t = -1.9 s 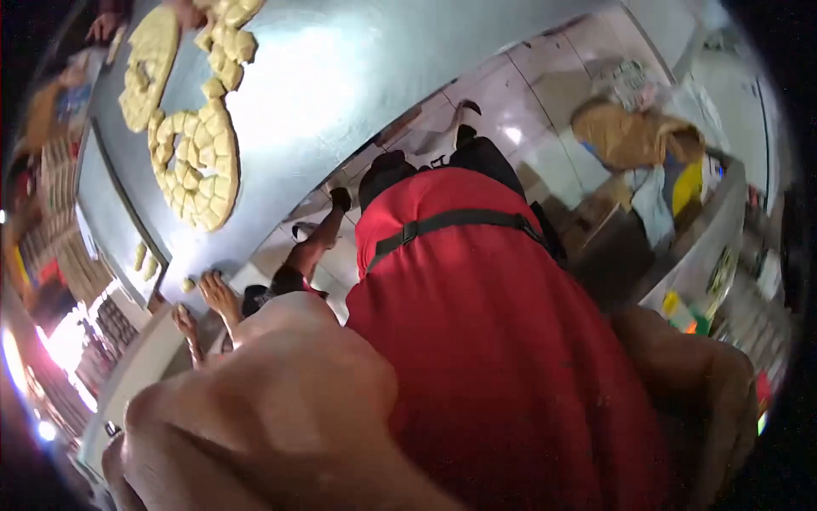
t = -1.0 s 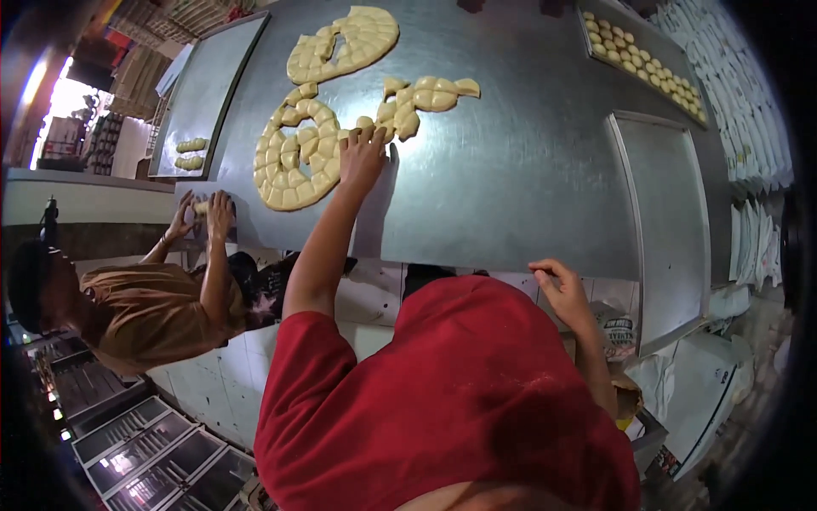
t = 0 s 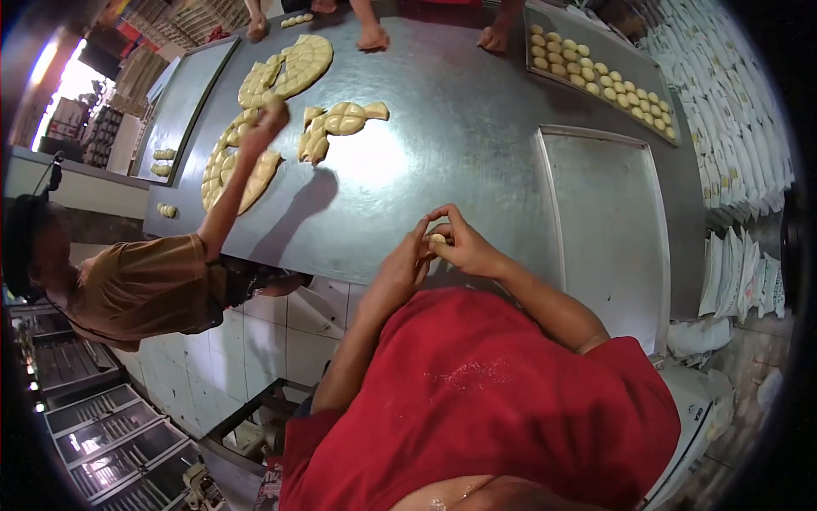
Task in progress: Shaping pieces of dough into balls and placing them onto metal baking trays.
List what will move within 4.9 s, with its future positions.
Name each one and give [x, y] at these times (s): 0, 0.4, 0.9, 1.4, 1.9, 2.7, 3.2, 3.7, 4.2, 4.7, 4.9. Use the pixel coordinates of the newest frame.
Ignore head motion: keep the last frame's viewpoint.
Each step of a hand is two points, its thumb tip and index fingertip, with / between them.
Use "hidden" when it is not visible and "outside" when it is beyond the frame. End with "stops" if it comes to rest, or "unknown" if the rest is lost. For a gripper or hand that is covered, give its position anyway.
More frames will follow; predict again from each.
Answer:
dough ball: [437, 240] hidden hidden hidden hidden [415, 236] stops
dough ball: hidden hidden hidden hidden hidden hidden [320, 146] [370, 256] [411, 248] [459, 238] [480, 233]
dough ball: hidden hidden hidden hidden hidden hidden hidden hidden hidden [517, 226] [493, 221]
left hand: [426, 252]/[427, 237] [460, 245]/[445, 239] [379, 230]/[373, 214] [364, 231]/[360, 224] [337, 241]/[334, 234] [403, 228]/[396, 203] [333, 151]/[306, 145] [363, 261]/[369, 253] [439, 260]/[449, 239] [393, 200]/[378, 169] [474, 252]/[471, 211]
right hand: [430, 238]/[422, 230] [455, 238]/[458, 252] [491, 209]/[490, 189] [478, 215]/[472, 205] [491, 212]/[482, 204] [449, 238]/[449, 200] [489, 208]/[490, 180] [474, 208]/[473, 180] [448, 250]/[438, 246] [516, 228]/[516, 214] [495, 226]/[490, 210]

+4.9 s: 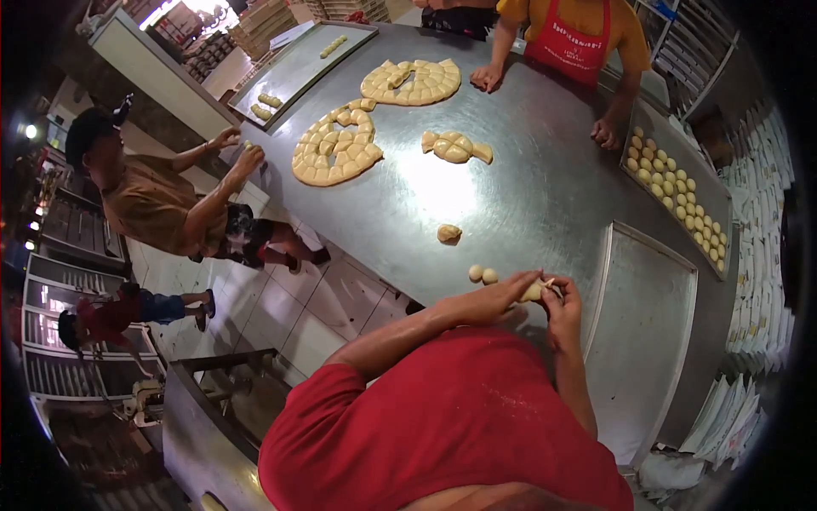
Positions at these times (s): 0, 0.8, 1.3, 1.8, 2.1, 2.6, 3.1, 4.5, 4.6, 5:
dough ball: [531, 291] hidden hidden hidden hidden [405, 258] [461, 270] stops
dough ball: [545, 285] [558, 332] hidden hidden hidden [554, 301] [500, 284] stops
dough piece: [448, 234] [448, 234] [448, 234] [448, 234] [448, 234] [448, 234] [448, 234] hidden hidden [425, 242]
left hand: [519, 306]/[531, 269] [436, 294]/[436, 283] [407, 279]/[408, 269] [402, 247]/[402, 235] [399, 257]/[402, 251] [408, 267]/[408, 243] [436, 251]/[440, 227] [421, 243]/[421, 232] [435, 261]/[437, 251] [411, 241]/[411, 235]
right hand: [545, 290]/[546, 275] [552, 328]/[550, 321] [534, 324]/[530, 305] [554, 285]/[557, 269] [542, 305]/[537, 286] [543, 307]/[559, 279] [511, 283]/[523, 255] [536, 295]/[546, 274] [524, 299]/[532, 280] [535, 290]/[537, 273]

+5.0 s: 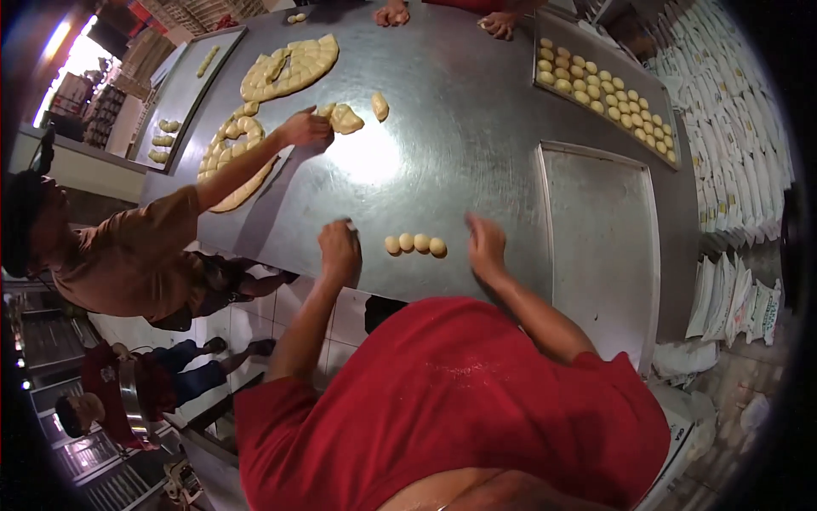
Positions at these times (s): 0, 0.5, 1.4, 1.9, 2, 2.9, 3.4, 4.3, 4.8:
dough ball: [406, 241] [406, 241] [510, 219] [573, 199] stops
dough ball: [421, 241] [421, 241] [516, 226] [576, 210] stops
dough ball: [392, 244] [392, 244] [502, 213] [569, 188] stops
dough ball: [437, 245] [437, 245] [522, 236] [577, 222] stops
dough piece: [350, 226] [320, 254] [491, 206] [564, 178] stops
dough ball: hidden [492, 258] [519, 247] [577, 236] stops
dough piece: [379, 106] [379, 106] [379, 106] [379, 106] [379, 106] [402, 158] hidden hidden hidden
left hand: [335, 231]/[334, 224] [326, 253]/[317, 235] [479, 226]/[499, 192] [393, 261]/[390, 243] [377, 274]/[373, 258] [377, 277]/[375, 260] [465, 260]/[460, 241] [382, 264]/[380, 253] [339, 236]/[335, 229]
right hand: [480, 235]/[475, 218] [488, 257]/[486, 235] [520, 240]/[520, 222] [543, 254]/[553, 240] [530, 245]/[538, 230] [409, 162]/[407, 140] [459, 243]/[453, 233] [474, 268]/[465, 250] [503, 238]/[498, 228]

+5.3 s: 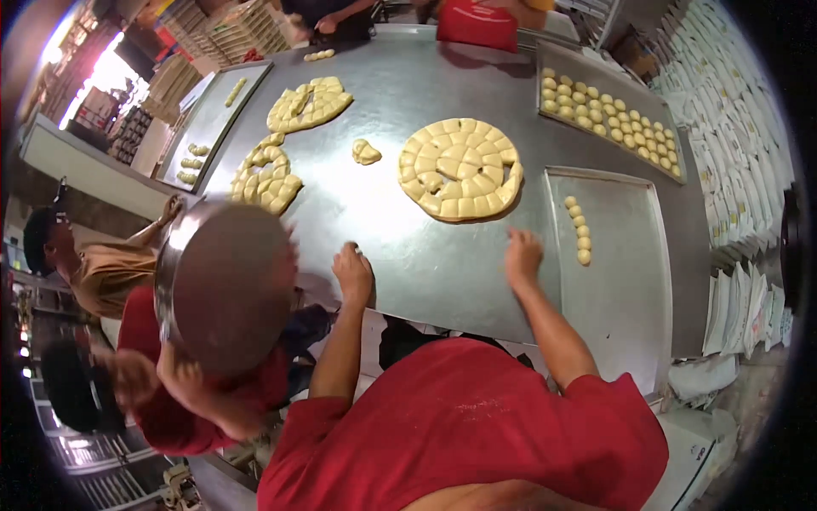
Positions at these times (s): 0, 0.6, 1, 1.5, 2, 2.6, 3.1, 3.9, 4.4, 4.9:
dough piece: hidden [515, 270] [479, 270] [428, 270] [447, 282] [443, 280] stops
dough ball: hidden hidden [426, 269] [371, 227] [426, 269] stops
left hand: [356, 264]/[352, 258] [349, 286]/[342, 269] [395, 255]/[408, 229] [364, 236]/[374, 208] [355, 163]/[359, 141] [312, 247]/[314, 235] [377, 267]/[377, 251] [345, 244]/[348, 234] [331, 208]/[331, 204] [327, 209]/[327, 204]
right hand: [508, 250]/[504, 241] [510, 277]/[511, 256] [450, 266]/[464, 236] [437, 274]/[454, 261] [458, 281]/[470, 269] [428, 267]/[440, 251] [378, 251]/[379, 270] [485, 296]/[492, 278] [517, 288]/[523, 269] [524, 285]/[538, 268]

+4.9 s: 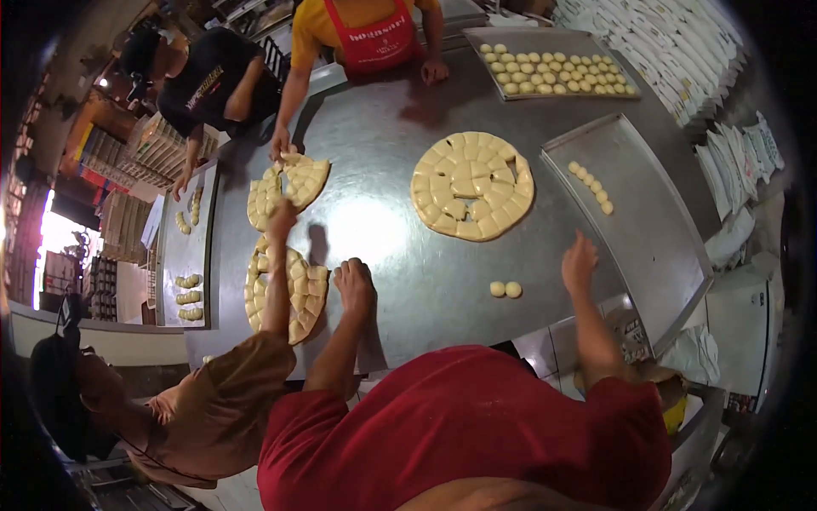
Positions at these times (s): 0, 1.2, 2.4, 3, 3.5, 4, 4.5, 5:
dough piece: [513, 290] [513, 290] [513, 290] [513, 290] [513, 290] [513, 290] [511, 285] [545, 247]
dough ball: [498, 289] [498, 289] [498, 289] [498, 289] [498, 289] [498, 289] [496, 284] [535, 245]
dough ball: hidden [482, 285] [482, 285] [482, 285] [482, 285] [482, 285] [481, 286] [524, 244]
dough ball: hidden [526, 285] [526, 285] [526, 285] [526, 285] [526, 285] [523, 286] [552, 248]
dough piece: hidden [451, 226] [493, 282] hidden hidden hidden [452, 292] [499, 245]
dough ball: hidden hidden [508, 282] hidden hidden hidden [527, 291] [552, 248]
left hand: [363, 276]/[360, 271] [466, 234]/[468, 218] [512, 287]/[506, 276] [400, 297]/[393, 284] [381, 275]/[375, 267] [373, 288]/[365, 275] [464, 305]/[461, 275] [526, 248]/[534, 226]
right hand: [569, 254]/[574, 233] [529, 260]/[524, 249] [501, 284]/[496, 269] [569, 273]/[569, 255] [565, 256]/[561, 242] [564, 276]/[562, 258] [533, 296]/[528, 267] [561, 255]/[559, 243]

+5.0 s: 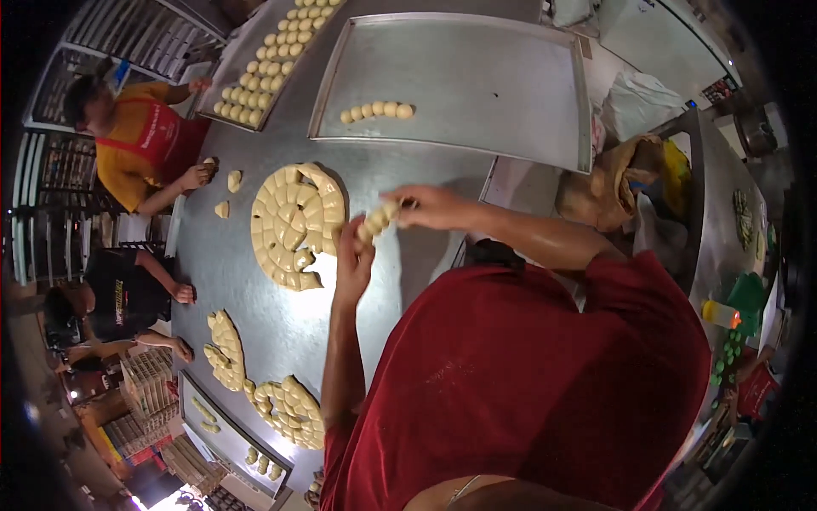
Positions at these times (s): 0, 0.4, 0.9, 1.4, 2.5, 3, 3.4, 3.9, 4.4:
dough piece: [380, 217] [387, 70] stops
dough ball: [373, 225] [377, 67] stops
dough ball: [365, 234] [367, 65] stops
dough ball: [388, 210] [399, 70] stops
dough piece: [360, 244] [355, 66] stops
dough ball: [394, 202] [410, 72] stops
dough piece: hidden hidden [324, 250] [370, 316] hidden hidden [300, 339] [350, 327] [357, 323]
dough ball: hidden hidden hidden hidden [421, 232] [403, 248] [389, 259] [373, 274] [368, 303]
left hand: [366, 239]/[353, 216] [342, 157]/[315, 133] [330, 258]/[319, 243] [369, 326]/[353, 302] [340, 357]/[329, 349] [325, 340]/[317, 338] [326, 343]/[319, 342] [351, 336]/[329, 328] [340, 368]/[327, 360]
right hand: [393, 214]/[386, 204] [415, 96]/[413, 79] [497, 246]/[495, 240] [382, 313]/[368, 298] [411, 247]/[398, 236] [380, 218]/[366, 210] [387, 207]/[371, 199] [383, 279]/[355, 260] [320, 278]/[311, 268]

